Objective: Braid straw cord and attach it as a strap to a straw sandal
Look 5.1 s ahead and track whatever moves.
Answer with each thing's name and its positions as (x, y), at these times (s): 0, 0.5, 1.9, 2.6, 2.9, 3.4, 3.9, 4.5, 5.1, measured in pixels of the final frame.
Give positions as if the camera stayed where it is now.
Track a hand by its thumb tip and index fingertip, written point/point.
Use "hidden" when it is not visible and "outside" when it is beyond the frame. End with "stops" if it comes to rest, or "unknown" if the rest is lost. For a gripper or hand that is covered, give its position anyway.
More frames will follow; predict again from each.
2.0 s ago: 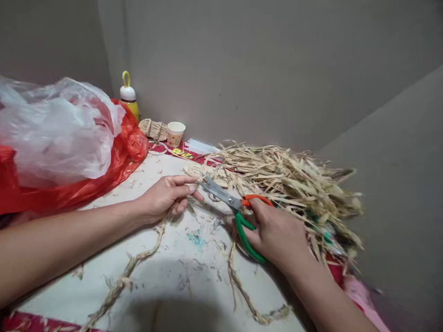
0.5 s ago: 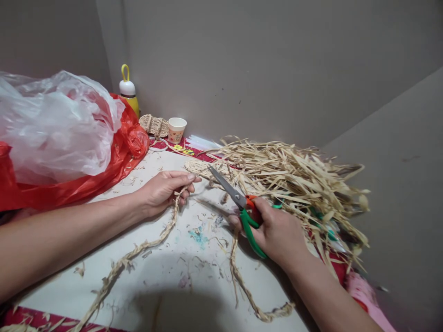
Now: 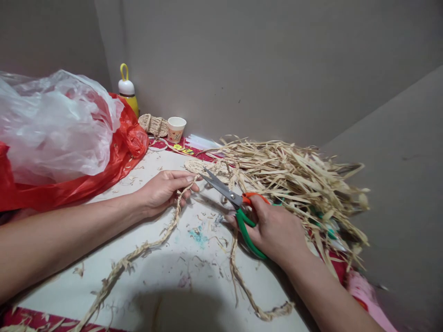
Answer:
braided straw cord: (179, 205) (177, 206) (182, 204) (164, 215) (168, 206) (167, 209) (166, 213) (163, 213) (171, 205)
left hand: (196, 182)/(200, 182) (196, 183)/(201, 181) (193, 186)/(198, 179) (196, 181)/(198, 176) (189, 176)/(191, 169) (195, 180)/(193, 174) (196, 181)/(194, 176) (195, 183)/(196, 179) (190, 178)/(198, 177)
right hand: (237, 212)/(248, 210) (237, 211)/(253, 213) (233, 213)/(249, 212) (230, 219)/(244, 220) (231, 219)/(246, 219) (229, 221)/(243, 218) (231, 219)/(242, 213) (236, 215)/(247, 213) (238, 214)/(249, 207)

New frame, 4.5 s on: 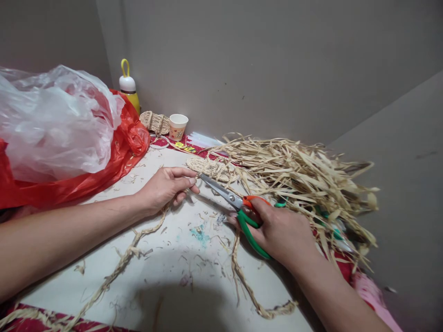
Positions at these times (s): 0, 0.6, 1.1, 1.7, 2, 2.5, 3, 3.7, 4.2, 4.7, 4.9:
scissors with green and orange handles: (238, 203) (241, 202) (253, 197) (240, 203) (238, 203) (236, 204) (239, 202) (245, 201) (237, 203) (238, 202) (241, 200)
braided straw cord: (165, 211) (172, 203) (172, 198) (175, 199) (178, 202) (181, 203) (183, 203) (180, 197) (181, 198) (185, 201) (183, 201)
right hand: (239, 214)/(250, 212) (240, 213)/(252, 206) (247, 206)/(259, 203) (240, 213)/(250, 211) (237, 214)/(250, 211) (238, 213)/(251, 213) (241, 212)/(252, 209) (241, 211)/(251, 206) (236, 214)/(250, 213) (238, 213)/(253, 210) (242, 211)/(255, 208)

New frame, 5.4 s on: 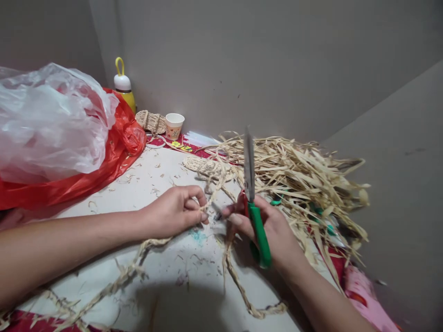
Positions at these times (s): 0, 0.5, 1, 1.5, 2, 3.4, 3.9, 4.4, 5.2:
scissors with green and orange handles: (252, 203) (286, 191) (269, 188) (238, 196) (237, 199) (234, 206) (238, 203) (234, 203) (233, 200)
braided straw cord: (166, 240) (200, 235) (191, 224) (180, 198) (179, 202) (167, 200) (161, 216) stops
left hand: (209, 218)/(204, 214) (221, 221)/(218, 234) (211, 210)/(214, 211) (194, 182)/(197, 179) (194, 185)/(198, 175) (191, 172)/(185, 170) (195, 180)/(199, 178) (190, 178)/(193, 176) (192, 181)/(193, 177)
right hand: (227, 214)/(233, 211) (240, 206)/(256, 205) (243, 199)/(251, 204) (238, 209)/(246, 205) (235, 210)/(248, 204) (227, 219)/(242, 217) (231, 214)/(243, 213) (233, 213)/(244, 210) (233, 210)/(249, 211)

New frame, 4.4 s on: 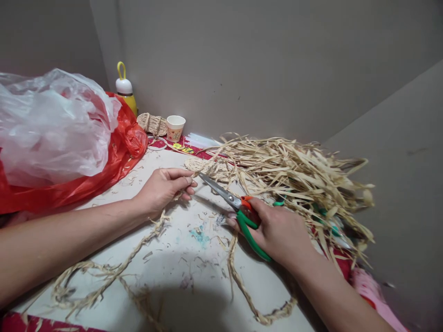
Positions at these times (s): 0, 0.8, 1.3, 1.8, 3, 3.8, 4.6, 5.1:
braided straw cord: (163, 216) (165, 218) (167, 207) (170, 201) (166, 207) (168, 203) (172, 208) (172, 211)
left hand: (193, 180)/(196, 178) (195, 183)/(196, 179) (193, 180)/(195, 176) (192, 180)/(195, 177) (199, 178)/(200, 183) (192, 178)/(192, 176) (197, 188)/(195, 185) (196, 188)/(194, 189)

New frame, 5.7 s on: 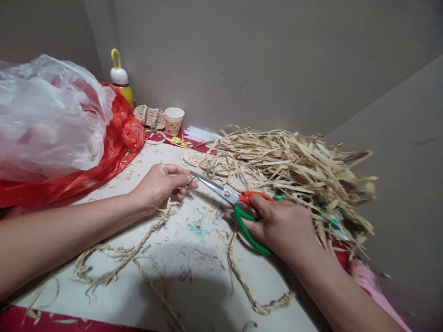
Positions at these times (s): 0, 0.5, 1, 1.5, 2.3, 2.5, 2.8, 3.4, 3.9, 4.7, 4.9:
scissors with green and orange handles: (234, 198) (241, 195) (242, 196) (295, 153) (269, 118) (341, 116) (243, 141) (269, 131) (257, 136) (298, 124) (259, 141)
braided straw cord: (170, 203) (166, 201) (165, 198) (166, 200) (160, 205) (171, 202) (174, 214) (177, 215) (205, 219) (194, 203) (180, 186)
left hand: (192, 180)/(192, 180) (191, 178)/(192, 169) (188, 174)/(190, 166) (196, 176)/(197, 172) (196, 177)/(197, 184) (198, 173)/(201, 178) (208, 186)/(206, 187) (205, 189)/(202, 194) (218, 185)/(212, 174) (208, 175)/(208, 164) (197, 159)/(200, 148)
right hand: (233, 211)/(251, 212) (237, 206)/(250, 203) (234, 208)/(246, 203) (250, 179)/(258, 182) (228, 141)/(247, 140) (276, 125)/(280, 135) (212, 159)/(223, 157) (253, 149)/(262, 151) (219, 168)/(235, 165) (253, 142)/(258, 147) (238, 152)/(249, 158)

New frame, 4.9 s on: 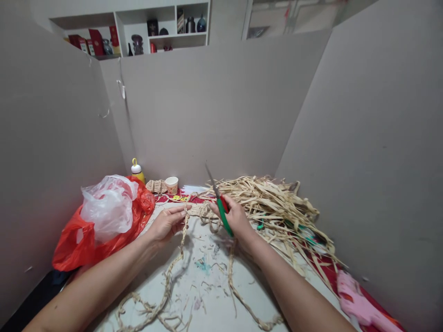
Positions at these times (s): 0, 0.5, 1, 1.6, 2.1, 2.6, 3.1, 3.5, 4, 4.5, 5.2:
scissors with green and orange handles: (219, 198) (205, 213) (204, 214) (213, 202) (229, 192) (242, 184) (225, 192) (213, 224) (217, 227) (217, 231) (227, 224)
braided straw cord: (185, 231) (169, 221) (173, 224) (180, 231) (192, 248) (185, 248) (180, 243) (177, 242) (180, 242) (181, 243) (184, 246)
left hand: (189, 214)/(191, 207) (174, 201)/(175, 198) (178, 204)/(178, 204) (187, 214)/(189, 210) (203, 235)/(207, 236) (202, 232)/(201, 231) (192, 221)/(192, 220) (186, 219)/(186, 217) (189, 220)/(190, 219) (190, 222)/(190, 220) (197, 224)/(199, 224)
right hand: (210, 206)/(219, 208) (206, 223)/(210, 216) (205, 222)/(212, 219) (201, 209)/(208, 213) (210, 203)/(219, 200) (221, 197)/(229, 194) (212, 197)/(221, 202) (212, 233)/(220, 227) (219, 237)/(226, 231) (216, 241)/(229, 239) (215, 232)/(223, 233)

